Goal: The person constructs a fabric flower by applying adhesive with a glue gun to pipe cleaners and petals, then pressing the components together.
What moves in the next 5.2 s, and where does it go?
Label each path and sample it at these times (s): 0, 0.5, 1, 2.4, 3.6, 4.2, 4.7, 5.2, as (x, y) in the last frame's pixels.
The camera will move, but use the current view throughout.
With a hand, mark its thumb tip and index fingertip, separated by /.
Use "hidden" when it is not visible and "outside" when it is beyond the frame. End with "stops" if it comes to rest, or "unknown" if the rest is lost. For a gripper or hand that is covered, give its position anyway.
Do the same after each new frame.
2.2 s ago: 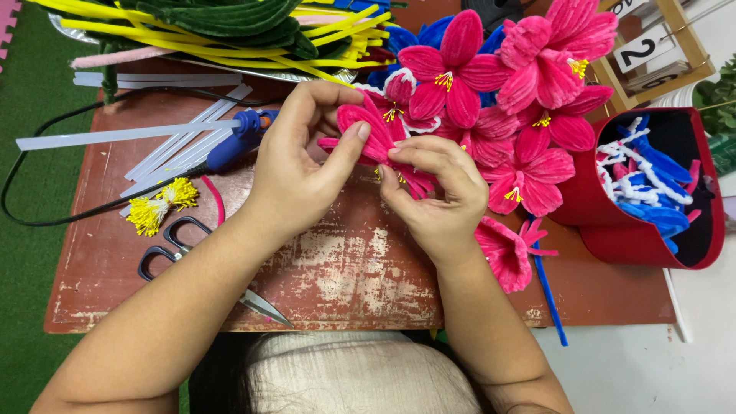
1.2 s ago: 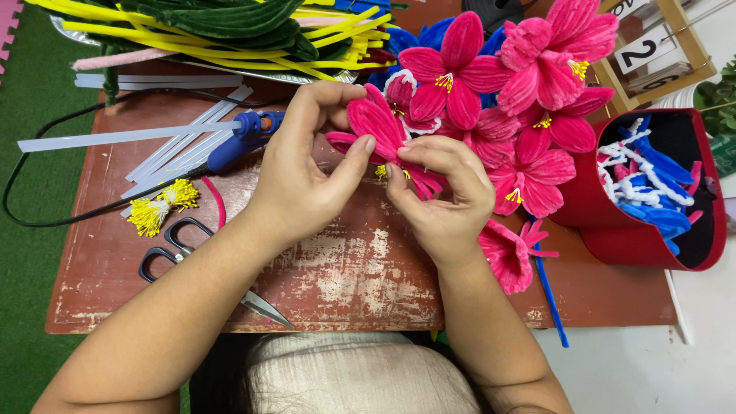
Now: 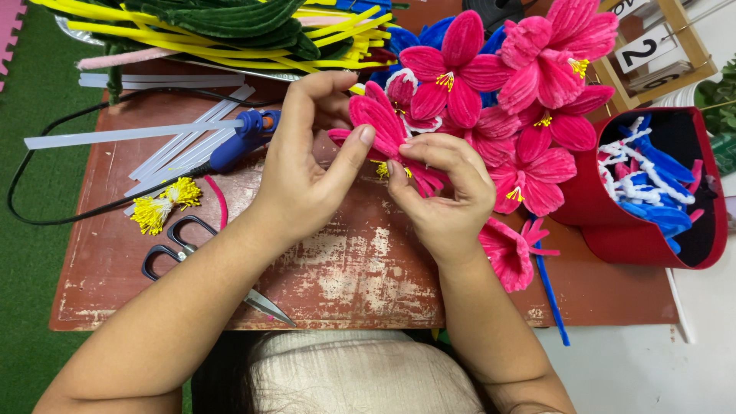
small deep-pink pipe-cleaner flower: (382, 131) (383, 127) (383, 128) (387, 126) (434, 177) (432, 218) (414, 230) (415, 225)
left hand: (366, 129)/(351, 80) (368, 138)/(355, 91) (369, 140)/(363, 94) (373, 141)/(364, 103) (422, 243)/(370, 108) (397, 216)/(408, 199) (394, 219)/(377, 208) (406, 218)/(399, 202)
right hand: (394, 158)/(407, 153) (400, 154)/(413, 149) (400, 154)/(414, 146) (402, 154)/(416, 148) (420, 168)/(428, 148) (415, 176)/(414, 161) (411, 224)/(412, 187) (411, 217)/(410, 184)

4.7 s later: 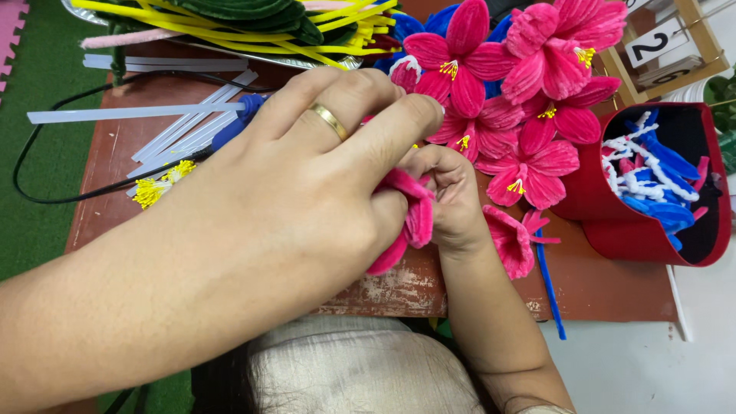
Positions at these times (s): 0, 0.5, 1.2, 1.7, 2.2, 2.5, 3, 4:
small deep-pink pipe-cleaner flower: (409, 216) (411, 212) (424, 215) (431, 210) (455, 214) (443, 221) (420, 197) (461, 241)
left hand: (388, 203)/(372, 191) (400, 202)/(394, 186) (420, 171)/(396, 206) (419, 168)/(414, 178) (384, 281)/(397, 135) (430, 287)/(436, 134) (451, 237)/(433, 110) (432, 223)/(495, 229)
right hand: (407, 212)/(410, 176) (408, 205)/(408, 173) (401, 191)/(404, 155) (405, 184)/(406, 157) (400, 182)/(400, 152) (398, 183)/(398, 150) (392, 165)/(393, 104) (532, 267)/(532, 228)

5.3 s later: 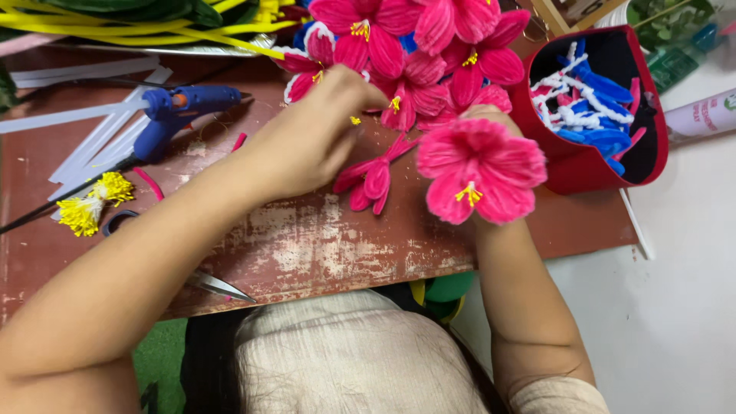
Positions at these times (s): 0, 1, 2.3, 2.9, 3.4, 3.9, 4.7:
large pink pipe-cleaner flower: (478, 170) (370, 98) (380, 91) (386, 88) (364, 100) (362, 97) (396, 87)
left hand: (348, 129)/(384, 107) (380, 161)/(395, 167) (387, 194)/(401, 192) (371, 204)/(376, 208) (360, 139)/(345, 160) (380, 151)/(388, 166) (392, 179)/(398, 176)

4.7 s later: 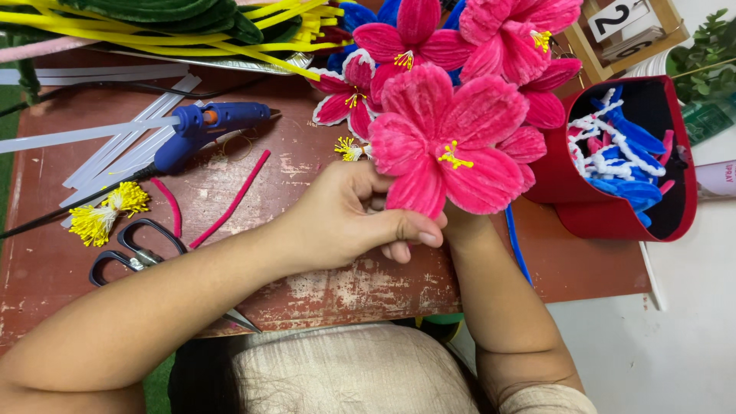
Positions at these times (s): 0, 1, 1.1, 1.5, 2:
large pink pipe-cleaner flower: (449, 141) (433, 168) (433, 166) (438, 167) (426, 181)
left hand: (431, 230)/(436, 225) (407, 222)/(416, 224) (407, 228)/(416, 231) (400, 235)/(403, 243) (398, 180)/(367, 218)
right hand: (420, 153)/(432, 135) (415, 210)/(424, 188) (415, 213)/(423, 189) (423, 179)/(431, 135) (423, 193)/(423, 141)

